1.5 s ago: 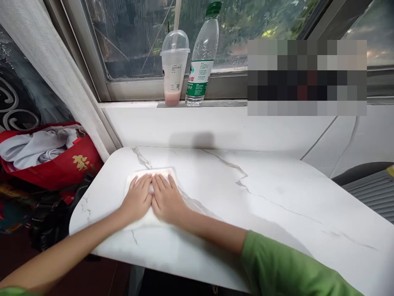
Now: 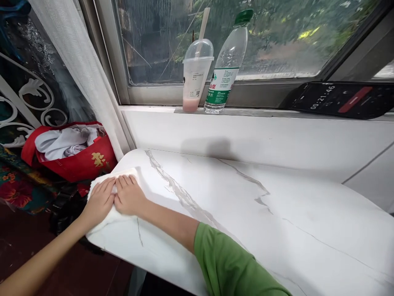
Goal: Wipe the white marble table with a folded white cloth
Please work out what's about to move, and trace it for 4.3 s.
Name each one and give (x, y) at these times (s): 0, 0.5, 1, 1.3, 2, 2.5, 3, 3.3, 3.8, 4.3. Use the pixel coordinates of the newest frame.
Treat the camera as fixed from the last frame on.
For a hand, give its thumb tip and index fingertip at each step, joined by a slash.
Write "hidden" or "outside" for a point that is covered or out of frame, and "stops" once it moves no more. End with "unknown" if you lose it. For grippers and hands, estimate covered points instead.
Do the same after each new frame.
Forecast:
folded white cloth: (113, 200) (157, 157) (174, 198) (201, 246) (212, 167) (251, 262) (265, 215) (255, 178) (314, 268) (386, 258)
left hand: (112, 193)/(118, 181) (156, 153)/(160, 148) (173, 193)/(179, 180) (205, 246)/(214, 221) (211, 161)/(216, 157) (259, 255)/(258, 229) (275, 212)/(275, 195) (255, 173)/(255, 164) (352, 288)/(324, 243) outside
right hand: (114, 196)/(116, 179) (159, 155)/(159, 148) (177, 197)/(176, 180) (206, 252)/(200, 218) (218, 165)/(213, 157) (263, 262)/(249, 227) (280, 212)/(266, 192) (264, 175)/(253, 167) (348, 279)/(318, 236) outside/(376, 225)

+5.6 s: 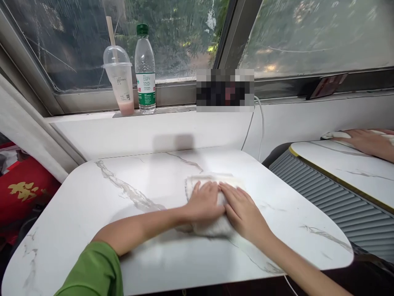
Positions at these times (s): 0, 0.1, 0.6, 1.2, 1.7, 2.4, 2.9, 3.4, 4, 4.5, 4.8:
folded white cloth: (217, 205) (206, 184) (190, 166) (188, 251) (166, 168) (165, 209) (160, 192) (156, 167) (126, 250) (127, 172) (128, 172)
left hand: (224, 203)/(220, 186) (210, 181)/(209, 170) (191, 164)/(191, 157) (188, 244)/(192, 222) (162, 161)/(166, 160) (164, 207)/(167, 191) (158, 187)/(163, 178) (152, 165)/(157, 160) (122, 245)/(130, 221) (124, 168)/(128, 162) (125, 169)/(128, 161)
right hand: (225, 201)/(215, 185) (213, 180)/(207, 171) (196, 163)/(190, 157) (189, 243)/(182, 220) (165, 164)/(164, 160) (166, 208)/(163, 189) (162, 188)/(160, 175) (158, 165)/(155, 158) (126, 247)/(123, 220) (128, 169)/(128, 161) (129, 170)/(128, 162)

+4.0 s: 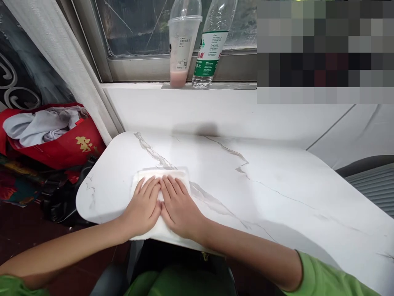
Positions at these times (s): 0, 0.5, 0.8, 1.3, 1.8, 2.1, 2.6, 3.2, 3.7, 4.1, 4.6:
folded white cloth: (162, 207) (161, 145) (162, 145) (129, 187) (115, 167) (138, 142) (148, 161) (170, 180) (183, 143) (202, 191) (224, 186)
left hand: (159, 202)/(166, 186) (159, 140)/(163, 135) (160, 142)/(163, 135) (126, 185)/(130, 171) (112, 161)/(115, 153) (135, 138)/(139, 133) (145, 159)/(147, 148) (169, 175)/(172, 160) (182, 139)/(183, 131) (206, 185)/(205, 169) (229, 184)/(227, 168)
right hand: (162, 205)/(160, 184) (163, 142)/(163, 135) (164, 144)/(163, 135) (128, 189)/(129, 171) (113, 165)/(115, 153) (137, 140)/(139, 132) (147, 161)/(147, 149) (172, 178)/(169, 164) (187, 141)/(182, 133) (209, 187)/(202, 169) (233, 184)/(224, 168)

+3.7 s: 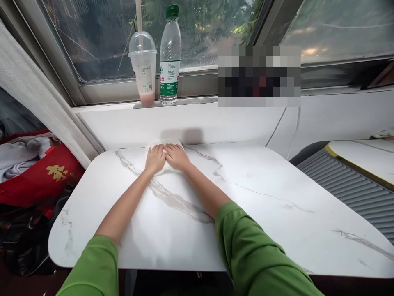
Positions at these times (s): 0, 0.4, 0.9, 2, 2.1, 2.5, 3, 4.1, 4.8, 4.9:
folded white cloth: (164, 157) (187, 204) (207, 195) (304, 241) (308, 231) (254, 164) (240, 163) (205, 158) (209, 206) (211, 229)
left hand: (163, 154)/(163, 146) (189, 198)/(187, 182) (210, 193)/(206, 177) (331, 252)/(303, 214) (337, 239)/(308, 205) (262, 165)/(257, 153) (249, 164)/(244, 152) (207, 154)/(209, 148) (213, 205)/(213, 186) (215, 227)/(216, 202)
right hand: (168, 155)/(163, 148) (192, 200)/(183, 182) (213, 192)/(204, 177) (317, 237)/(293, 209) (324, 226)/(296, 200) (263, 161)/(250, 152) (249, 160)/(241, 152) (210, 152)/(205, 148) (215, 199)/(208, 182) (215, 219)/(206, 195)

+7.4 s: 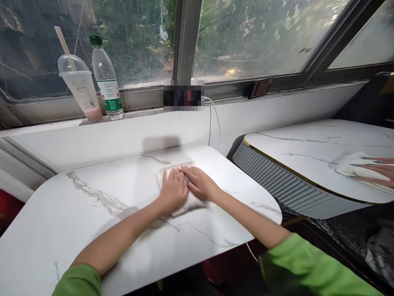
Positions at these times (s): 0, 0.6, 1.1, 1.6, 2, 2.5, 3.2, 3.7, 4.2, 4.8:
folded white cloth: (182, 189) (231, 195) (202, 155) (199, 159) (176, 168) (77, 194) (159, 179) (182, 202) outside (201, 212)
left hand: (186, 184)/(183, 172) (238, 191)/(229, 175) (203, 153)/(203, 147) (200, 157)/(200, 150) (176, 166)/(178, 159) (72, 191)/(81, 182) (162, 179)/(158, 169) (182, 201)/(185, 187) outside (206, 215)/(206, 196)
right hand: (188, 181)/(178, 170) (236, 184)/(221, 172) (205, 150)/(198, 146) (202, 154)/(196, 149) (179, 163)/(175, 158) (75, 188)/(80, 180) (162, 175)/(154, 170) (184, 196)/(181, 183) outside (207, 208)/(199, 193)

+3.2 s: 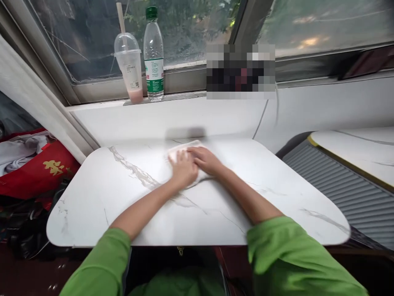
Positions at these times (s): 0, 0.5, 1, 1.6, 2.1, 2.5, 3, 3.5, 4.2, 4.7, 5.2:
folded white cloth: (190, 164) (214, 189) (65, 215) (235, 202) (222, 187) (83, 203) (140, 168) (224, 150) (99, 167) (90, 197) (105, 181)
left hand: (194, 164)/(190, 153) (215, 188)/(219, 175) (62, 214)/(68, 197) (241, 205)/(244, 188) (224, 186)/(229, 174) (78, 204)/(85, 188) (141, 168)/(143, 159) (223, 149)/(226, 144) (93, 166)/(102, 158) (86, 199)/(97, 187) (103, 174)/(109, 165)
right hand: (194, 160)/(185, 154) (216, 183)/(215, 171) (61, 209)/(65, 198) (243, 199)/(235, 183) (226, 182)/(225, 170) (78, 199)/(82, 185) (144, 166)/(141, 159) (228, 148)/(225, 143) (98, 164)/(102, 156) (89, 199)/(93, 181) (103, 178)/(104, 167)

